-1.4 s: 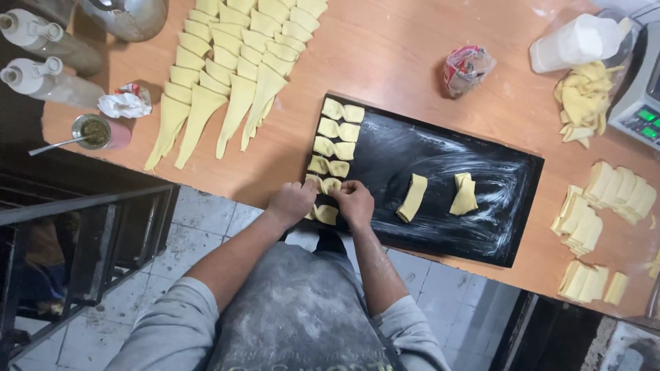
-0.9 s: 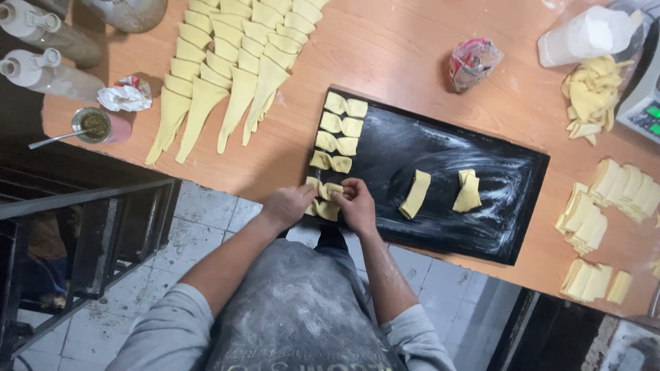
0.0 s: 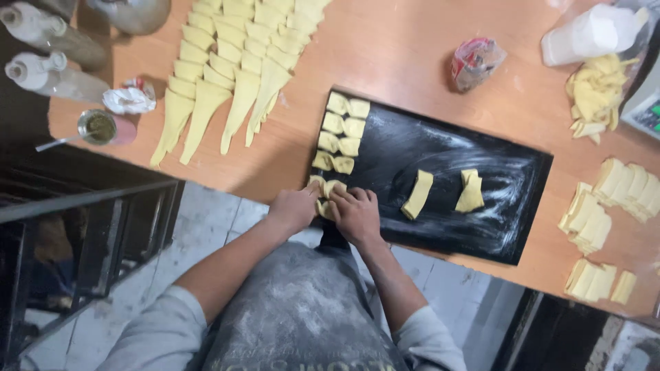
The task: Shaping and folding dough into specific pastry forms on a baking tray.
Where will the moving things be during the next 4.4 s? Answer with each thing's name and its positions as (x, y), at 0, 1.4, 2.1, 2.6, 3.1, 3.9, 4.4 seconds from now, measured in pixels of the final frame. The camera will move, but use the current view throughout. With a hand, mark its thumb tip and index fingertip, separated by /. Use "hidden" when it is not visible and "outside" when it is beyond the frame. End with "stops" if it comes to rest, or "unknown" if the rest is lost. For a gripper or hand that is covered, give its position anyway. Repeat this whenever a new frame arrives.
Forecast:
left hand: (312, 203)/(315, 188) (316, 187)/(319, 166) (326, 143)/(326, 146) (320, 157)/(323, 153) (321, 165)/(325, 149) (330, 135)/(328, 134) (324, 140)/(328, 128)
right hand: (333, 205)/(333, 193) (336, 186)/(339, 169) (345, 147)/(355, 148) (346, 152)/(357, 149) (338, 164)/(341, 150) (356, 137)/(361, 138) (356, 135)/(367, 132)

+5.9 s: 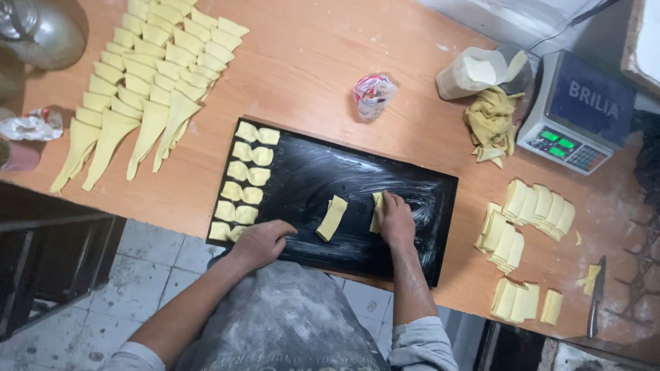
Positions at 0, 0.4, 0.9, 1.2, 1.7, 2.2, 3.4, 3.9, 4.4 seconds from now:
yellow dough strip: (378, 213) (362, 226) (308, 236) (295, 235) (295, 187) (264, 198) (288, 133) stops
yellow dough strip: hidden (388, 211) (388, 211) (388, 211) (388, 211) (388, 211) hidden (358, 209) (290, 209)
left hand: (284, 237)/(293, 231) (312, 243)/(318, 229) (296, 225)/(305, 223) (279, 234)/(292, 222) (288, 213)/(296, 191) (251, 201)/(258, 195) (256, 142)/(259, 125) (260, 217)/(268, 207) (272, 205)/(283, 199)
right hand: (380, 207)/(390, 191) (360, 224)/(370, 222) (332, 239)/(328, 228) (323, 249)/(323, 229) (306, 205)/(310, 191) (276, 210)/(279, 200) (347, 176)/(346, 161) (354, 211)/(362, 210) (304, 213)/(305, 206)

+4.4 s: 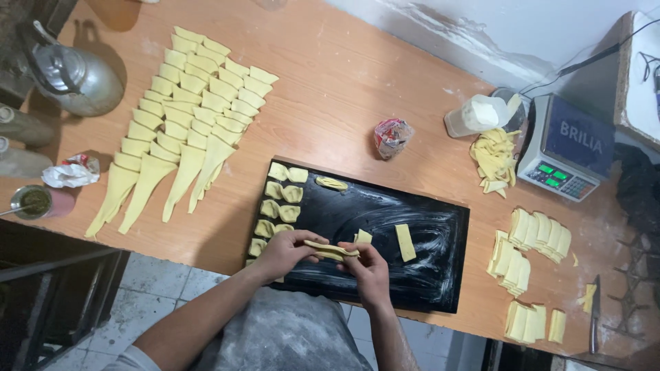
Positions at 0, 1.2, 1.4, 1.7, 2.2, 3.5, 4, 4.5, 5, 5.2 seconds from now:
yellow dough strip: (331, 183) (331, 183) (331, 183) (331, 183) (331, 183) (314, 170) (314, 175) (325, 176) stops
yellow dough strip: (331, 250) (312, 233) (315, 227) (324, 203) (310, 187) (321, 191) stops
yellow dough strip: (405, 242) (405, 242) (405, 242) (405, 242) (405, 242) (405, 242) (405, 242) (405, 242) (394, 240) (347, 246)
left hand: (317, 248)/(325, 241) (305, 238)/(311, 221) (300, 225)/(304, 220) (316, 207)/(320, 197) (299, 192)/(299, 187) (301, 179)/(300, 171) (301, 179)/(302, 177) (299, 181)/(301, 172) (313, 252)/(317, 240) (338, 250)/(336, 229)
right hand: (347, 255)/(346, 247) (316, 240)/(318, 228) (326, 233)/(327, 228) (328, 211)/(329, 200) (320, 196)/(321, 187) (327, 181)/(328, 174) (327, 186)/(328, 180) (357, 201)/(359, 188) (393, 242)/(399, 238) (353, 245)/(353, 236)

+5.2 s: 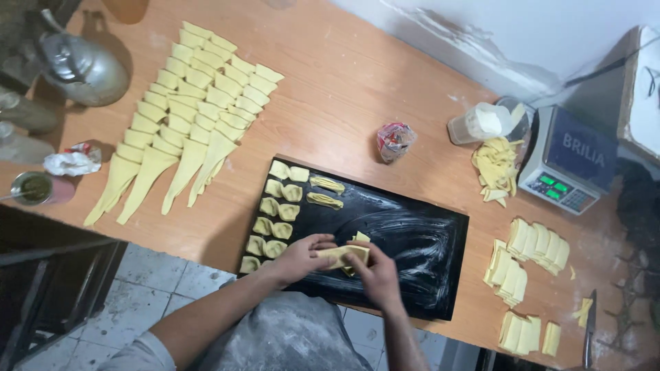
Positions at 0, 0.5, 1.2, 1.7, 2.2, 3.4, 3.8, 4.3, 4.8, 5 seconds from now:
yellow dough strip: (342, 256) (323, 278) (332, 252) (329, 290) (306, 220) (309, 211) stops
yellow dough strip: (359, 241) (359, 241) (359, 241) (359, 241) (359, 241) (348, 280) (345, 287) (357, 301) (334, 242) (330, 243)
left hand: (334, 260)/(333, 238) (296, 272)/(308, 269) (331, 280)/(327, 256) (319, 292)/(325, 283) (295, 219)/(297, 214) (339, 278)/(338, 273) (332, 290)/(336, 280) (333, 311)/(343, 289) (327, 256)/(329, 242) (312, 250)/(316, 239)
right hand: (348, 255)/(349, 246) (349, 292)/(338, 274) (350, 275)/(347, 258) (332, 302)/(325, 286) (318, 226)/(319, 215) (361, 275)/(358, 265) (357, 291)/(352, 280) (381, 304)/(371, 291) (339, 258)/(338, 245) (332, 257)/(337, 241)

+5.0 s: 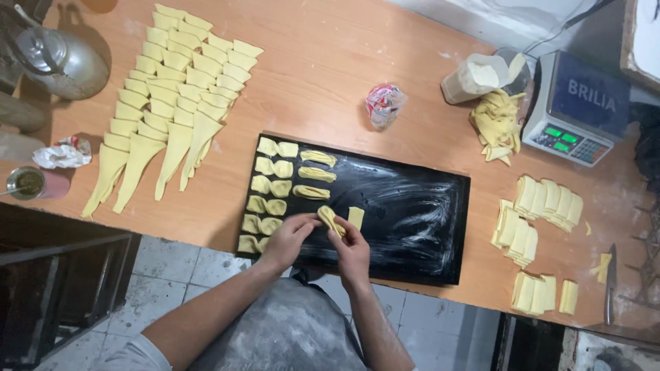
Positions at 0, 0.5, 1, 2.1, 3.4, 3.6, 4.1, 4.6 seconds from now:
yellow dough strip: (330, 220) (305, 211) (302, 211) (310, 214) stops
yellow dough strip: (355, 218) (355, 218) (355, 218) (347, 253) (316, 254) (298, 262) (302, 223) (322, 238)
left hand: (312, 228)/(316, 218) (298, 214)/(297, 203) (293, 216)/(291, 206) (340, 262)/(343, 251) (300, 252)/(303, 232) (288, 263)/(293, 254) (292, 230)/(291, 221) (297, 229)/(295, 207)
right hand: (332, 233)/(337, 218) (315, 217)/(319, 211) (317, 220)/(321, 207) (358, 266)/(355, 254) (320, 258)/(322, 241) (306, 271)/(306, 259) (312, 230)/(316, 220) (346, 239)/(351, 219)

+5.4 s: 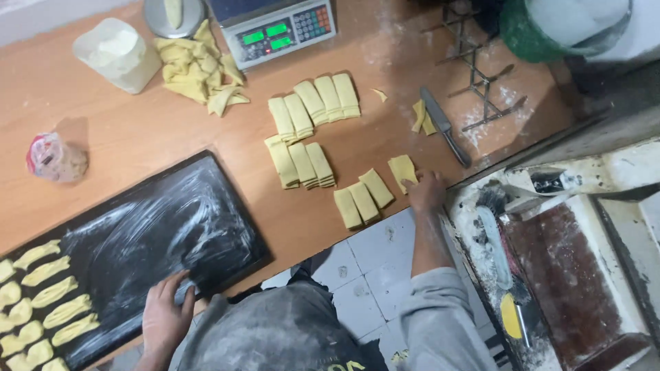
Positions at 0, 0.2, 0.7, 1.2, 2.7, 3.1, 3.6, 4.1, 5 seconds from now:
yellow dough strip: (403, 172) (402, 170) (291, 248) (308, 231) (290, 236) (267, 259) (274, 282) (179, 336) (87, 350)
left hand: (192, 290)/(185, 273) (211, 274)/(205, 257) (286, 249)/(283, 247) (293, 233)/(296, 224) (240, 239)/(247, 231) (270, 239)/(260, 223) (268, 289)/(248, 248) (149, 364)/(152, 343) outside/(57, 364)
right hand: (404, 182)/(418, 177) (400, 179)/(409, 174) (302, 247)/(300, 241) (328, 227)/(323, 219) (344, 239)/(335, 234) (282, 298)/(270, 285) (274, 291)/(267, 283) (183, 346)/(165, 336) (89, 355)/(84, 346)

